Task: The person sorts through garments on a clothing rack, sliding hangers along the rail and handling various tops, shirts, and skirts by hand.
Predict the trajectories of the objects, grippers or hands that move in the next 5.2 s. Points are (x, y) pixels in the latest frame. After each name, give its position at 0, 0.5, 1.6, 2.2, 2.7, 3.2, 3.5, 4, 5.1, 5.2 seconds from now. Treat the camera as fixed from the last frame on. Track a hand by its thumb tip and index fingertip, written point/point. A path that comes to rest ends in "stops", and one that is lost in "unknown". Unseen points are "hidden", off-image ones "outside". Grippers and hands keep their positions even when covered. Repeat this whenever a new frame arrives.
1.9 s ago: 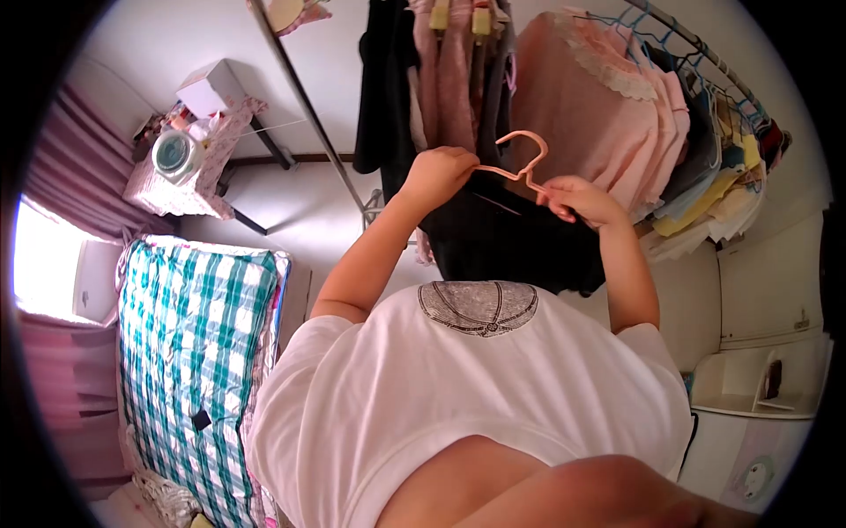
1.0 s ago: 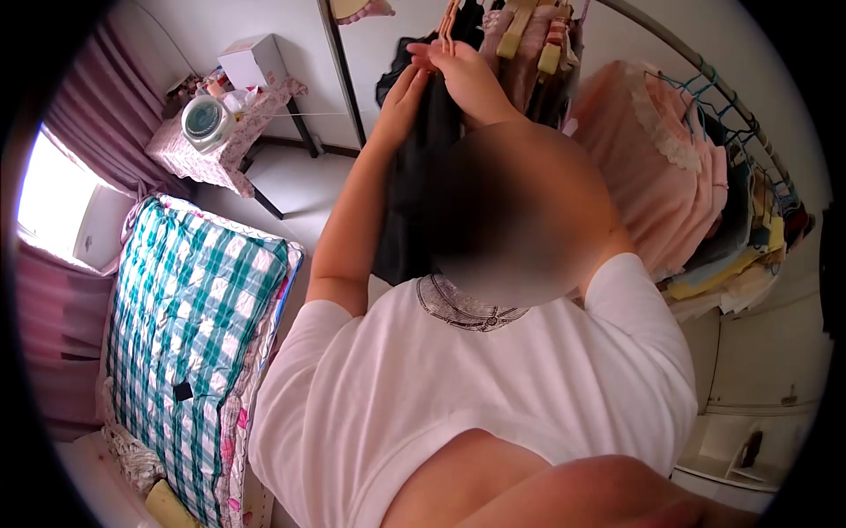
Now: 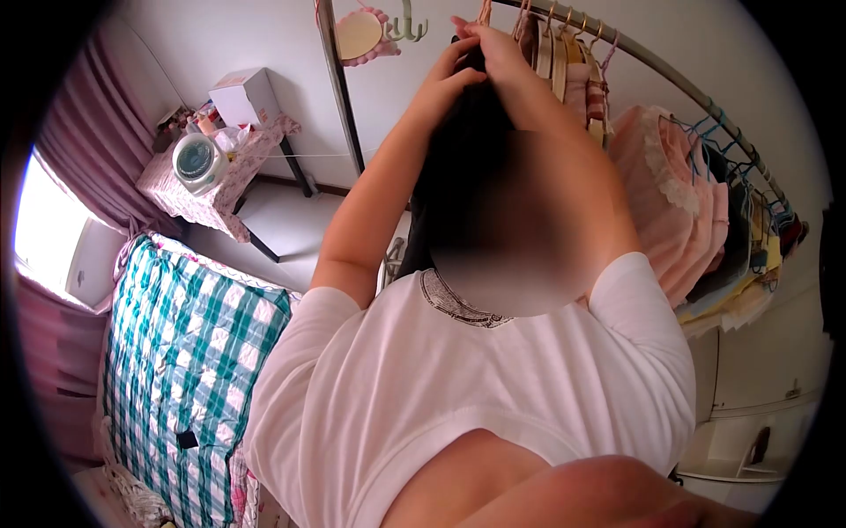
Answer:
black garment on peach hanger: (465, 139) (470, 163) (473, 143) stops
gray bow top on pink hanger: hidden hidden (585, 201) (588, 187) (617, 223) (647, 297) (627, 306) (555, 308) (561, 264) (567, 265)
dusty rose top on wooden hanger: (531, 193) (531, 193) (588, 129) (601, 135) (621, 143) (605, 160) stops
mauve camisole on gold hanger: hidden hidden hidden hidden hidden (549, 185) (549, 185) (549, 185) (591, 168) (596, 219)
pink textured shirt on gold hanger: (576, 86) (576, 86) (604, 218) (600, 223) (603, 225) (569, 178) (569, 178) (569, 178) (632, 175) (637, 181)
red patterned garment on gold hanger: (596, 106) (596, 106) (613, 118) (597, 125) (598, 115) (562, 170) (562, 170) (563, 166) (664, 166) (678, 170)
pink blouse with lace collar: (654, 198) (654, 198) (654, 198) (654, 198) (654, 198) (654, 198) (654, 198) (654, 198) (650, 231) (654, 237)
left hand: (478, 75)/(481, 41) (472, 99)/(479, 70) (614, 169)/(623, 140) (625, 147)/(630, 113) (634, 168)/(642, 138) (641, 258)/(646, 234) (620, 268)/(616, 260) (553, 259)/(538, 249) (548, 202)/(536, 189) (556, 203)/(545, 191)
right hand: (465, 27)/(458, 22) (475, 48)/(468, 44) (619, 125)/(613, 115) (621, 120)/(611, 98) (649, 201)/(648, 186) (693, 273)/(696, 268) (671, 280)/(669, 272) (631, 75)/(613, 71) (676, 111)/(672, 119) (683, 116)/(679, 124)

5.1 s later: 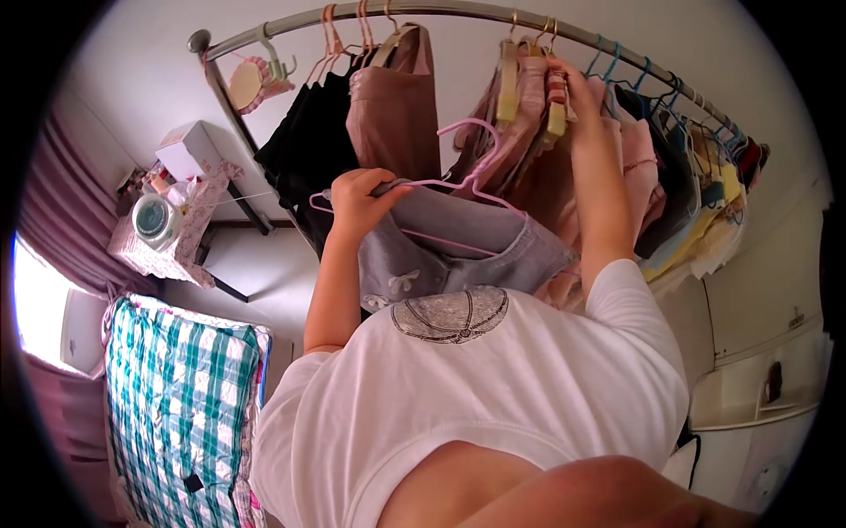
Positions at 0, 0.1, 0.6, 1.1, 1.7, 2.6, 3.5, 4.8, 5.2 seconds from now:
gray bow top on pink hanger: (456, 248) (463, 248) (473, 268) (508, 308) (624, 339) (666, 329) (652, 268) (651, 206) (661, 212)
mauve camisole on gold hanger: (478, 145) (491, 194) stops
pink textured shirt on gold hanger: (518, 139) (531, 144) (562, 165) (552, 184) stops
red patterned garment on gold hanger: (554, 119) (576, 119) (611, 135) (602, 144) stops
pink blouse with lace collar: (562, 191) (572, 198) (594, 220) (594, 206) stops
light pink blouse on blue hanger: (637, 165) (641, 167) (636, 176) (630, 185) stops
dark and plaid skirts on hangers: (668, 178) (668, 178) (668, 178) (668, 178) (668, 178) (682, 212) (657, 201) (659, 175) (672, 174)
left hand: (407, 190)/(392, 182) (416, 189)/(401, 181) (431, 208)/(416, 200) (500, 256)/(487, 244) (638, 293)/(627, 283) (672, 216)/(674, 196) (649, 193)/(649, 185) (674, 171)/(674, 160) (685, 183)/(690, 169)
right hand: (552, 58)/(551, 68) (567, 61)/(566, 71) (611, 81)/(605, 85) (592, 214)/(581, 199) (676, 326)/(677, 333) (704, 336)/(704, 344) (676, 247)/(677, 243) (671, 131)/(665, 130) (678, 143)/(679, 131)

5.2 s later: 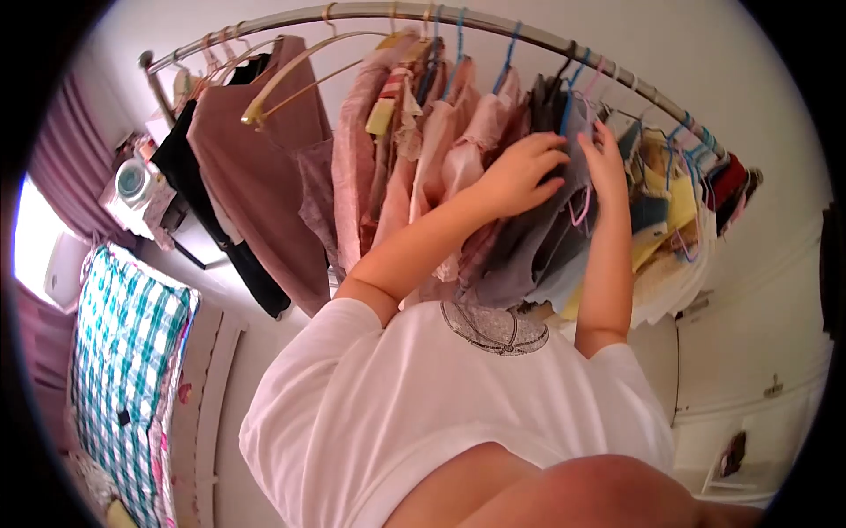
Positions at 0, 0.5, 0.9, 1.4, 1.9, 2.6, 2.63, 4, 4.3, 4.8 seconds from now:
black garment on peach hanger: (211, 218) (211, 218) (211, 218) (211, 218) (211, 218) (210, 248) (209, 247) (257, 214) stops
gray bow top on pink hanger: (549, 227) (541, 188) (541, 188) (541, 188) (541, 188) (541, 188) (541, 188) (541, 188) (542, 227) (551, 230)
dusty rose top on wooden hanger: (258, 178) (258, 178) (254, 155) (284, 181) (322, 160) (322, 160) (322, 160) (306, 173) (299, 174) (299, 174)
mauve camisole on gold hanger: (317, 191) (317, 191) (317, 191) (317, 191) (317, 191) hidden hidden (279, 223) (302, 165) hidden
pink textured shirt on gold hanger: (354, 158) (320, 205) (370, 175) (363, 183) (360, 192) (351, 179) (350, 179) (349, 171) stops
red patterned garment on gold hanger: (386, 119) (386, 101) (453, 104) (438, 96) (425, 100) (407, 96) (406, 96) (377, 113) stops
pink blouse with lace collar: (400, 178) (405, 217) (444, 225) (428, 233) (415, 225) (391, 217) (389, 217) (345, 207) (367, 220) (386, 210)
light pink blouse on blue hanger: (478, 145) (474, 183) (498, 108) (489, 114) (472, 188) hidden hidden (434, 207) (430, 175) (462, 177)
pale top with black collar: (222, 211) (222, 211) (222, 211) (222, 211) (231, 162) (246, 163) (245, 162) (282, 141) (282, 225) (282, 225)
dark and plaid skirts on hangers: (526, 165) (499, 125) (505, 135) (505, 135) (505, 135) (505, 135) (505, 135) (476, 148) (481, 191) (521, 203)
left hand: (558, 180)/(566, 160) (354, 156)/(356, 148) (221, 125)/(197, 105) (258, 118)/(256, 85) (242, 121)/(227, 105) (203, 143)/(198, 135) (204, 142)/(199, 136) (296, 154)/(286, 122) (411, 191)/(417, 184) (533, 194)/(529, 159)
right hand: (580, 133)/(594, 122) (470, 138)/(490, 122) (450, 127)/(487, 108) (430, 114)/(449, 95) (426, 124)/(448, 104) (422, 119)/(442, 97) (422, 119)/(442, 97) (452, 154)/(469, 142) (569, 201)/(588, 192) (563, 204)/(561, 190)

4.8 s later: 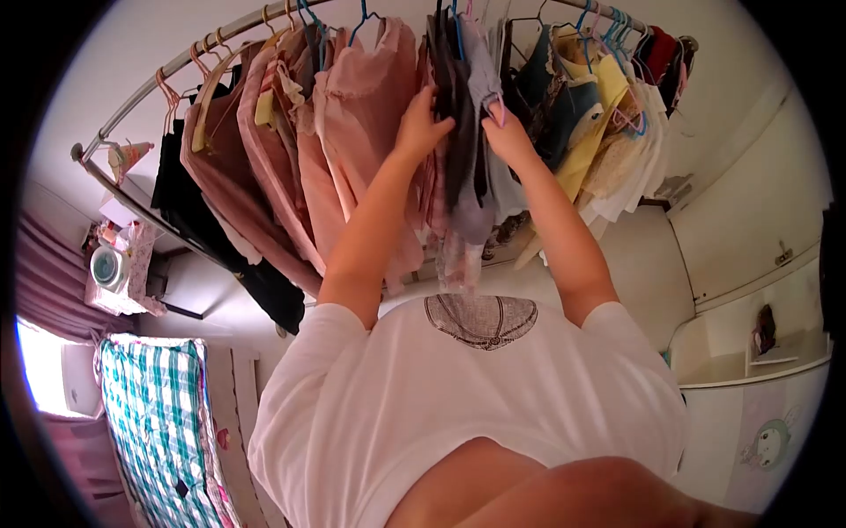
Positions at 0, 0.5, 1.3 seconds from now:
gray bow top on pink hanger: (478, 145) (445, 166) (393, 210)
dark and plaid skirts on hangers: (443, 132) (413, 135) (364, 195)
left hand: (452, 120)/(437, 90) (412, 113)/(399, 86) (364, 296)/(354, 252)
right hand: (484, 118)/(479, 106) (458, 123)/(470, 127) (388, 290)/(395, 238)

